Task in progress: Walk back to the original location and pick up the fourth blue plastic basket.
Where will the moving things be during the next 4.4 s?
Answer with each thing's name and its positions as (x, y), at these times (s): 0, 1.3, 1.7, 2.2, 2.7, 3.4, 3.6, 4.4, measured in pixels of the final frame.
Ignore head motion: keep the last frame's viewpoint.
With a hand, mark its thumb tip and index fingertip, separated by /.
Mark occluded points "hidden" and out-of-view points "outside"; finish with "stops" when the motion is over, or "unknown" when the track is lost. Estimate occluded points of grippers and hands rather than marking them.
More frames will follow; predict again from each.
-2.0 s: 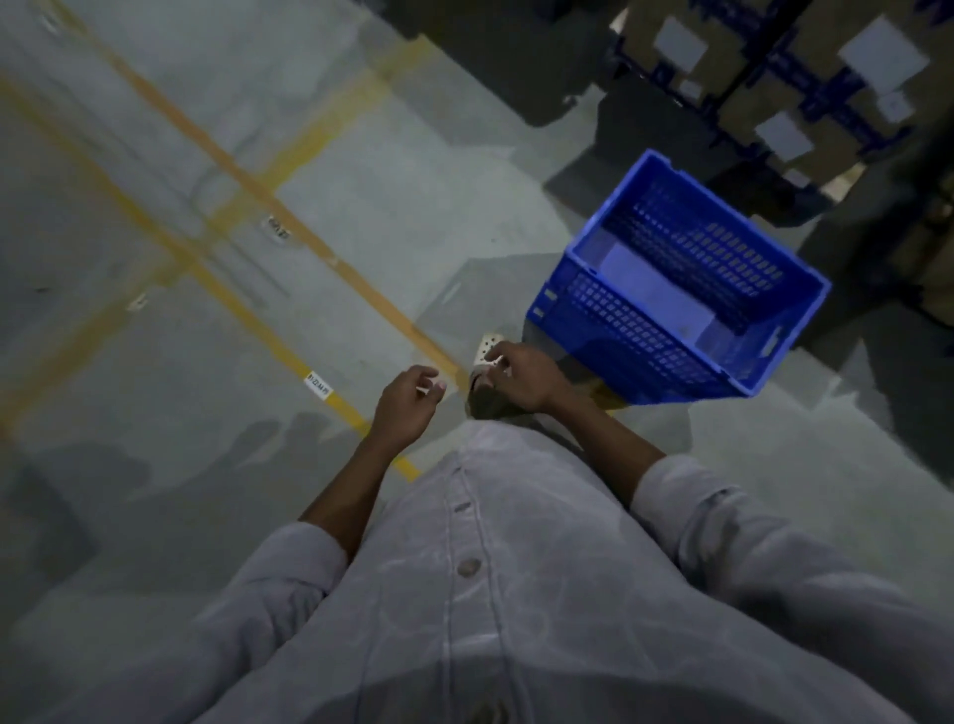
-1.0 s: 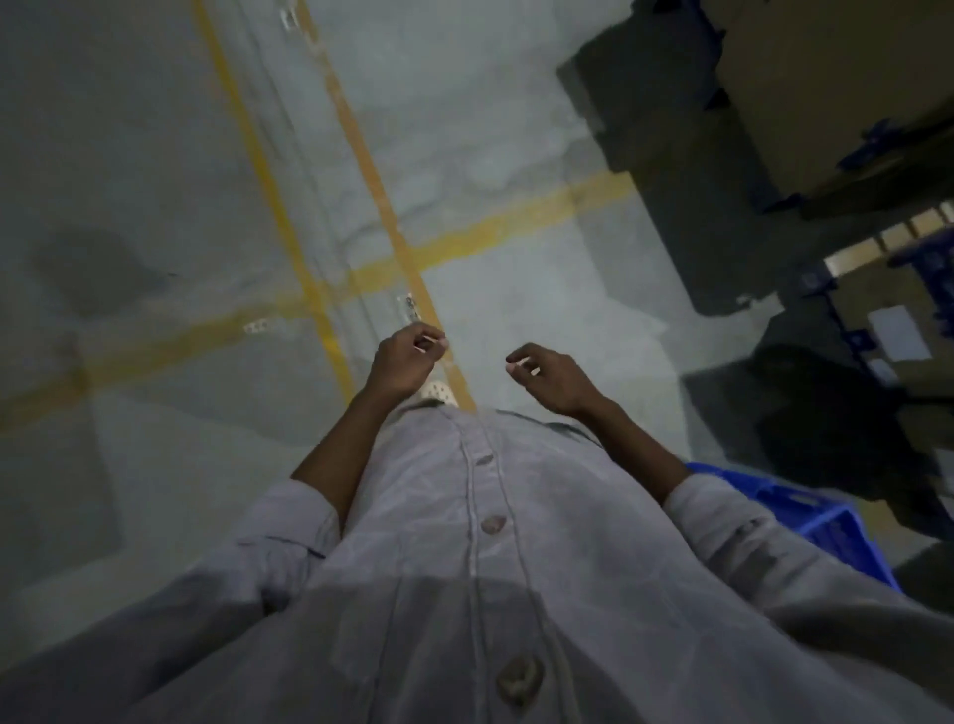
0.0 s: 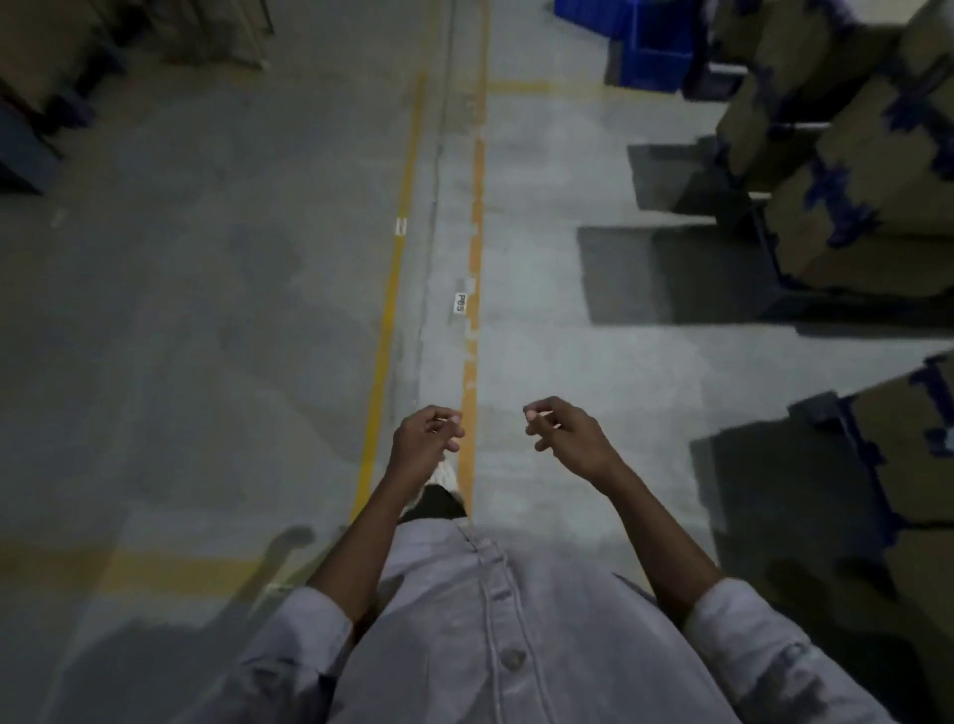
left hand: (452, 414)/(458, 416) (484, 69)/(487, 67) (509, 27)/(511, 27) outside outside outside outside outside
right hand: (530, 406)/(527, 409) (524, 31)/(523, 36) (545, 2)/(542, 6) outside outside outside outside outside

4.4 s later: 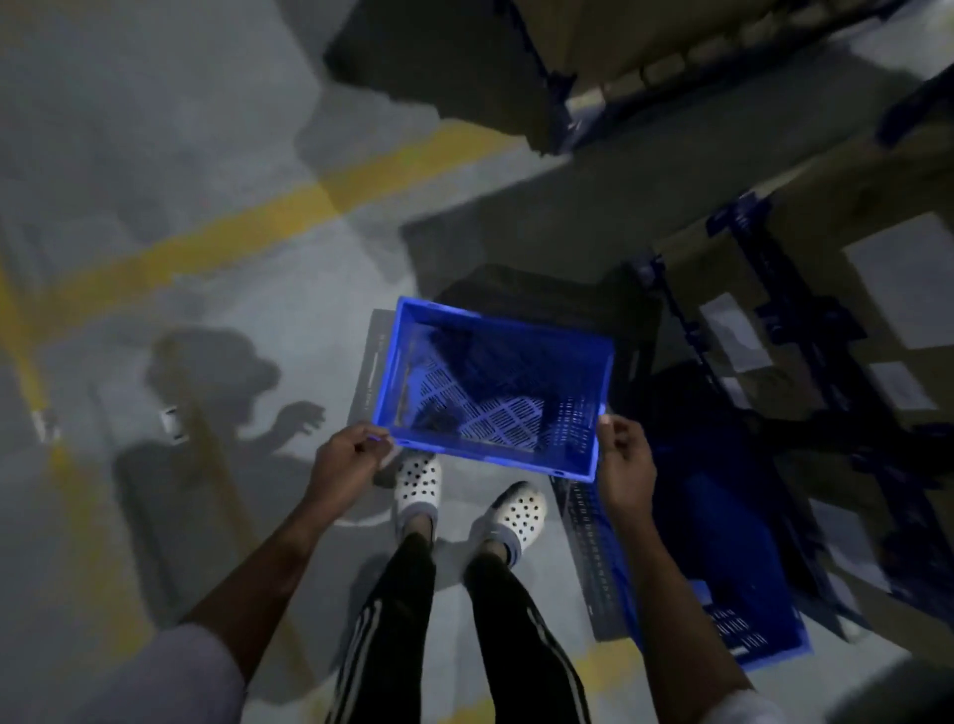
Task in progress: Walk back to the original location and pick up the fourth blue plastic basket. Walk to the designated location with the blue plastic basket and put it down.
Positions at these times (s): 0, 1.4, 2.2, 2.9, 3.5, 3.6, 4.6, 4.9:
blue plastic basket with lattice bottom: (495, 391) (475, 436) (520, 559) outside outside outside outside outside
left hand: (397, 438)/(391, 438) (286, 387)/(262, 422) (315, 400)/(306, 442) outside outside outside outside unknown
right hand: (602, 413)/(600, 421) (723, 460)/(706, 474) outside outside unknown

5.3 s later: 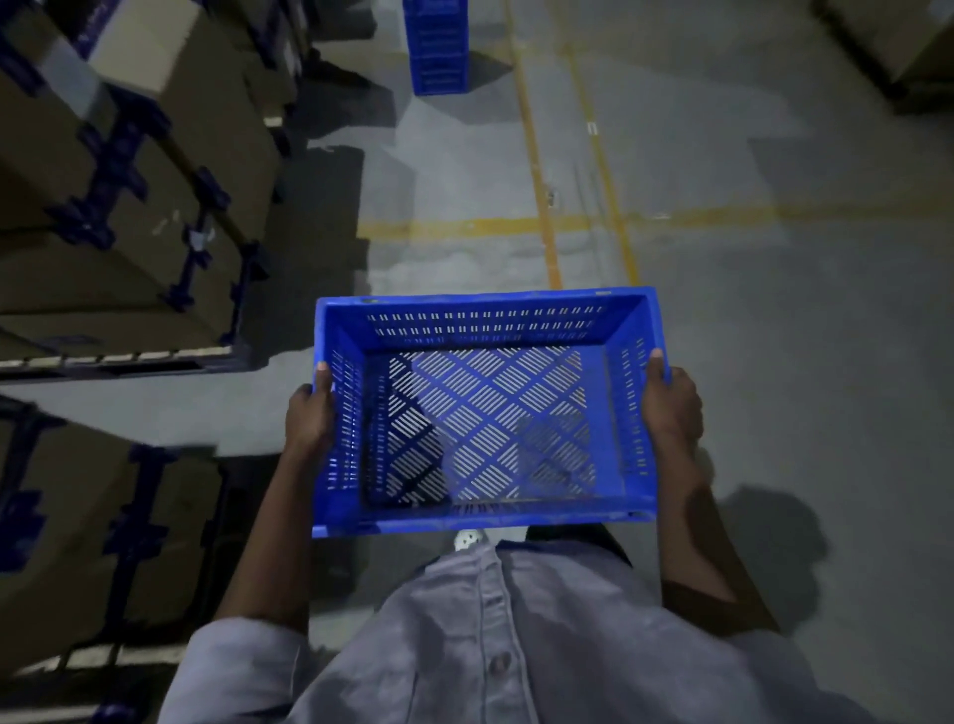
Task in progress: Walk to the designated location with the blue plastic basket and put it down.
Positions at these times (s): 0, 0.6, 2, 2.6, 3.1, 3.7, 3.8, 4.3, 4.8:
blue plastic basket with lattice bottom: (486, 412) (521, 208) outside outside outside outside outside outside outside
left hand: (322, 354)/(329, 395) (399, 167)/(404, 214) outside outside outside outside outside outside outside
right hand: (662, 347)/(657, 375) (653, 142)/(650, 176) outside outside outside outside outside outside outside

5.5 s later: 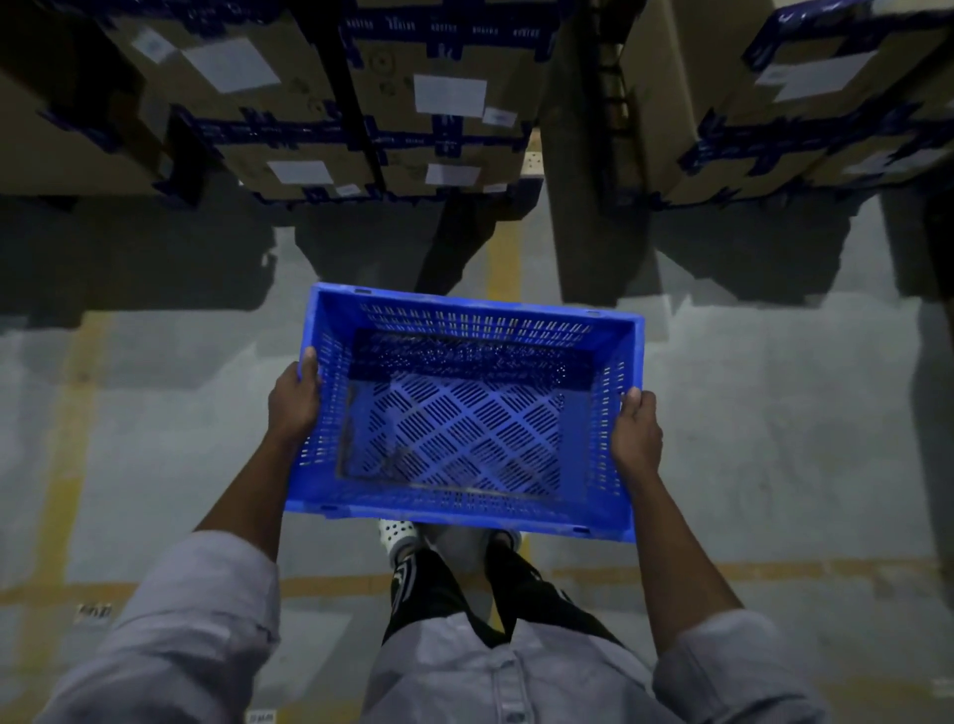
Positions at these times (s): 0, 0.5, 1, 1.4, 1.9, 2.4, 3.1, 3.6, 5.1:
blue plastic basket with lattice bottom: (468, 412) (461, 414) (454, 409) (457, 408) (464, 405) (465, 434) (447, 419) stops
left hand: (312, 341)/(319, 382) (303, 361)/(305, 404) (304, 333)/(303, 374) (302, 345)/(304, 389) (305, 382)/(317, 422) (302, 413)/(312, 458) (282, 384)/(294, 421) (287, 387)/(296, 422) (293, 516)/(284, 514)
right hand: (637, 383)/(627, 399) (628, 374)/(623, 389) (620, 389)/(617, 403) (621, 377)/(619, 391) (620, 335)/(622, 355) (617, 352)/(623, 370) (605, 356)/(606, 374) (609, 363)/(612, 382) (628, 475)/(630, 460)

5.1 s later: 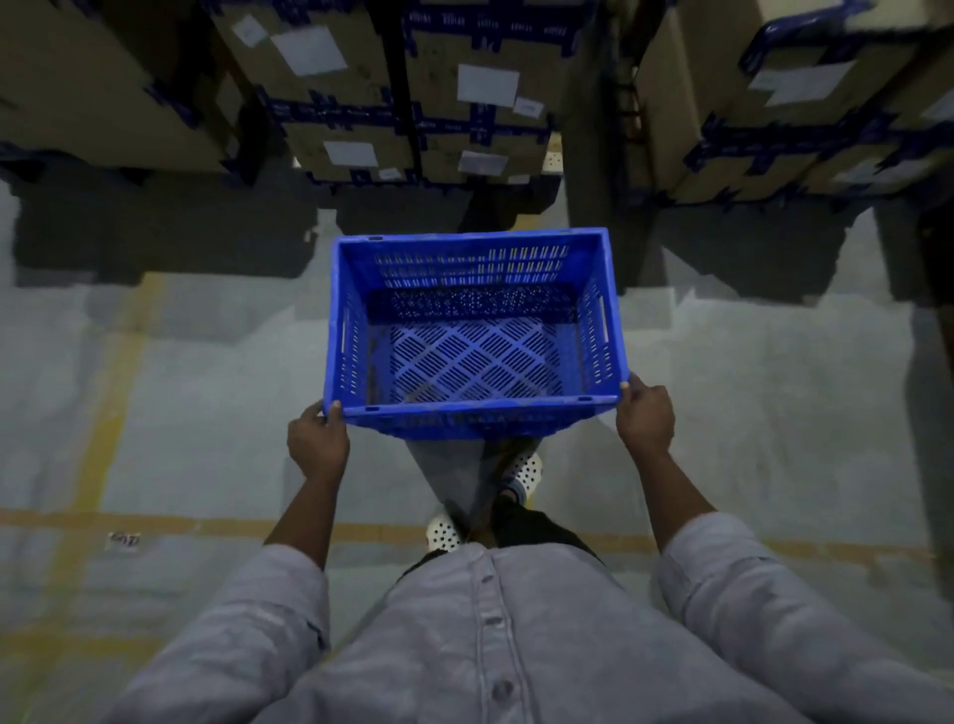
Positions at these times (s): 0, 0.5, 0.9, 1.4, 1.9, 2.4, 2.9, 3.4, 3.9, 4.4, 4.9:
right hand: (626, 382)/(629, 376) (618, 392)/(627, 384) (618, 394)/(625, 387) (594, 379)/(625, 355) (613, 341)/(615, 311) (612, 335)/(612, 313) (615, 338)/(621, 309) (580, 308)/(612, 268) (578, 307)/(612, 270) (558, 306)/(597, 263) (356, 418)/(358, 406)

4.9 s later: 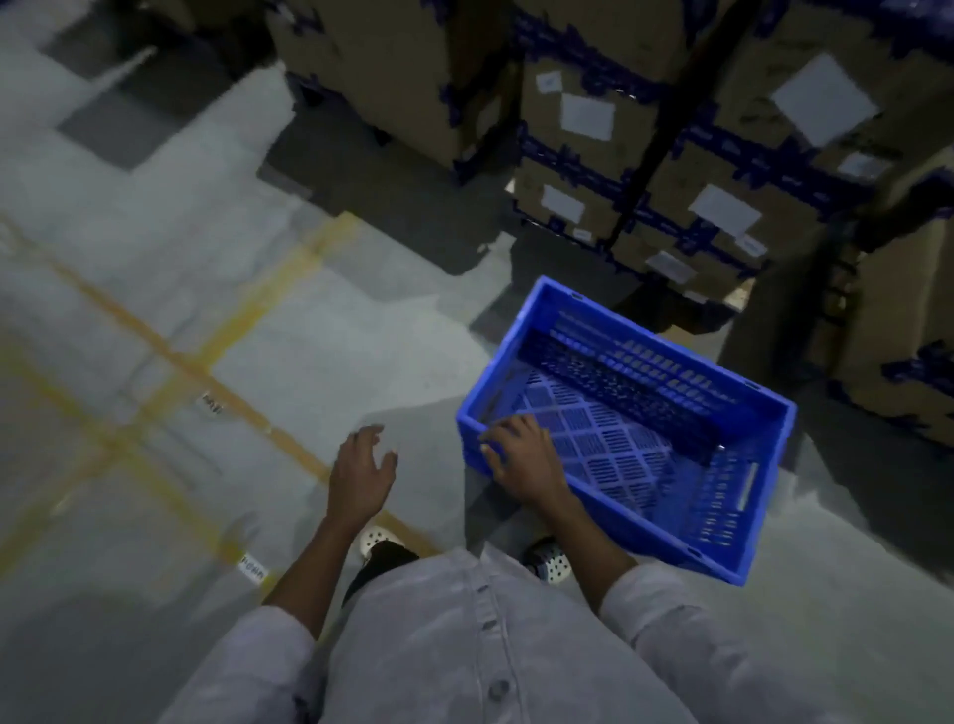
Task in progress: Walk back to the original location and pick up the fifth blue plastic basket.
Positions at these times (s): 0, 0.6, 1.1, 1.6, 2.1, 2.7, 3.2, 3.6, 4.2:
left hand: (391, 451)/(380, 429) (177, 477)/(182, 468) (72, 360)/(75, 356) outside outside outside outside outside outside
right hand: (485, 441)/(489, 431) (234, 414)/(245, 419) (115, 286)/(121, 291) (1, 199)/(6, 207) outside outside outside outside outside

